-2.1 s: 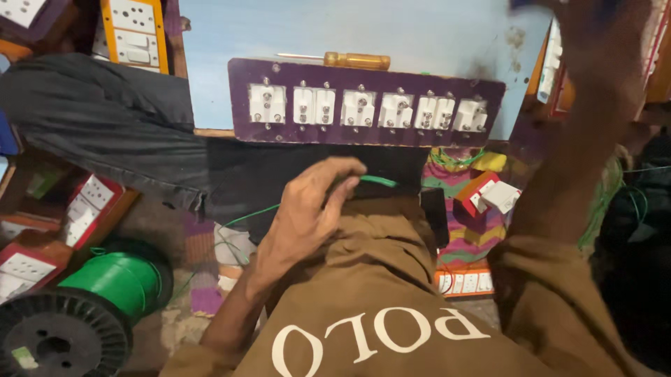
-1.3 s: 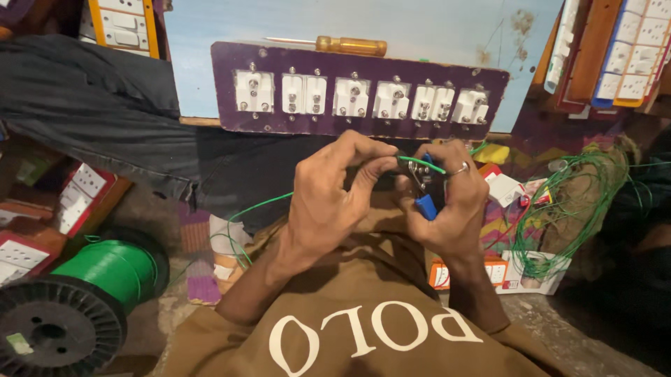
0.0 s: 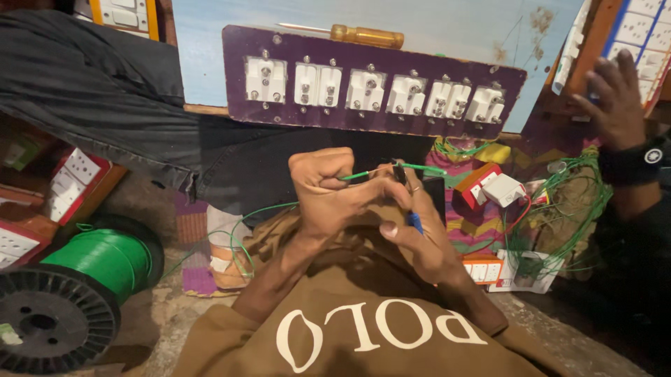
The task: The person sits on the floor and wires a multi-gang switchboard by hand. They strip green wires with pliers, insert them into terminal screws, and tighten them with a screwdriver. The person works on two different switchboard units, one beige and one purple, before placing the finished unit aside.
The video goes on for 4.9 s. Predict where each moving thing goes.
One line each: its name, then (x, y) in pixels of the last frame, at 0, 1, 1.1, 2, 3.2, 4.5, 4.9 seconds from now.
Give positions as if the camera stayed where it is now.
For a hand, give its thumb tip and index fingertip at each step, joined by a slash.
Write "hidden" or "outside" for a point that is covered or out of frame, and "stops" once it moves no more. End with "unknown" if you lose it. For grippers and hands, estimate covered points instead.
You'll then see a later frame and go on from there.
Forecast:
green electrical wire: (283, 205) (293, 197) (283, 200) (290, 208) (261, 191) (237, 180) (293, 166)
blue-handled wire stripper: (409, 199) hidden hidden (416, 16) stops
yellow-handled screwdriver: (344, 34) (344, 34) (344, 34) (344, 34) (344, 34) hidden (555, 163)
left hand: (385, 170)/(332, 187) (422, 177)/(427, 166) (404, 167)/(408, 158) (420, 214)/(402, 189) (368, 163)/(381, 142) (342, 131)/(346, 109) (415, 139)/(416, 120)
right hand: (387, 228)/(384, 168) (510, 150)/(525, 152) (468, 162)/(517, 146) (437, 155)/(438, 159) (425, 144)/(439, 150) (492, 23)/(485, 24) (516, 135)/(531, 123)

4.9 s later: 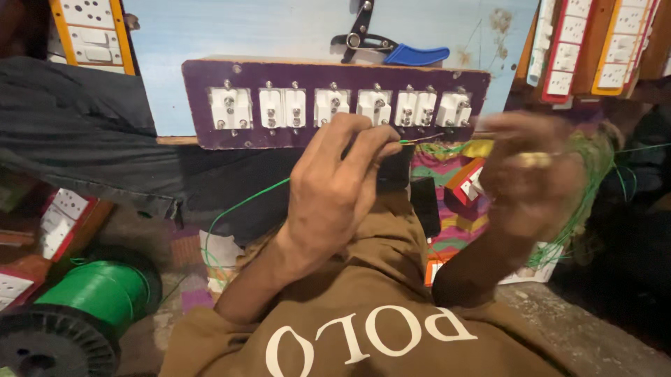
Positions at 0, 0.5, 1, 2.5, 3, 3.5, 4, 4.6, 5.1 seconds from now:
green electrical wire: (273, 186) (248, 197) (253, 197) (257, 200) (264, 199) (273, 166) (281, 153) (269, 165) (263, 166)
yellow-handled screwdriver: (529, 160) (481, 157) (507, 141) (461, 142) (472, 144) (443, 99) hidden hidden (529, 1)
left hand: (390, 148)/(388, 131) (360, 118)/(354, 110) (361, 118)/(354, 109) (370, 122)/(356, 113) (369, 120)/(356, 112) (378, 96)/(367, 96) (408, 83)/(396, 85) (403, 90)/(392, 91) (397, 91)/(384, 91)
right hand: (489, 135)/(503, 122) (430, 126)/(439, 125) (463, 116)/(471, 118) (419, 116)/(431, 109) (431, 116)/(436, 105) (416, 95)/(426, 78) (486, 44)/(493, 17) (453, 50)/(458, 19) outside

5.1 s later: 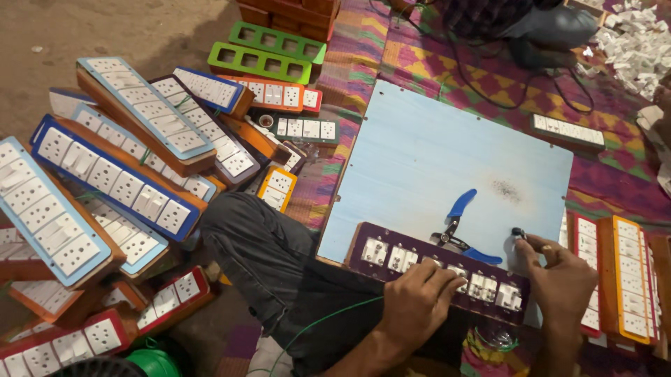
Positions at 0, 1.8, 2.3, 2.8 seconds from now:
green electrical wire: (338, 312) (352, 356) (352, 356) (287, 365)
purple six-gang switchboard: (439, 272) (425, 205) (423, 168) (421, 136)
light blue low work table: (451, 194) (459, 159) (444, 151) (432, 146)
left hand: (463, 282)/(453, 280) (331, 142)/(337, 156) unknown
right hand: (519, 242)/(531, 234) (552, 214)/(542, 214) unknown

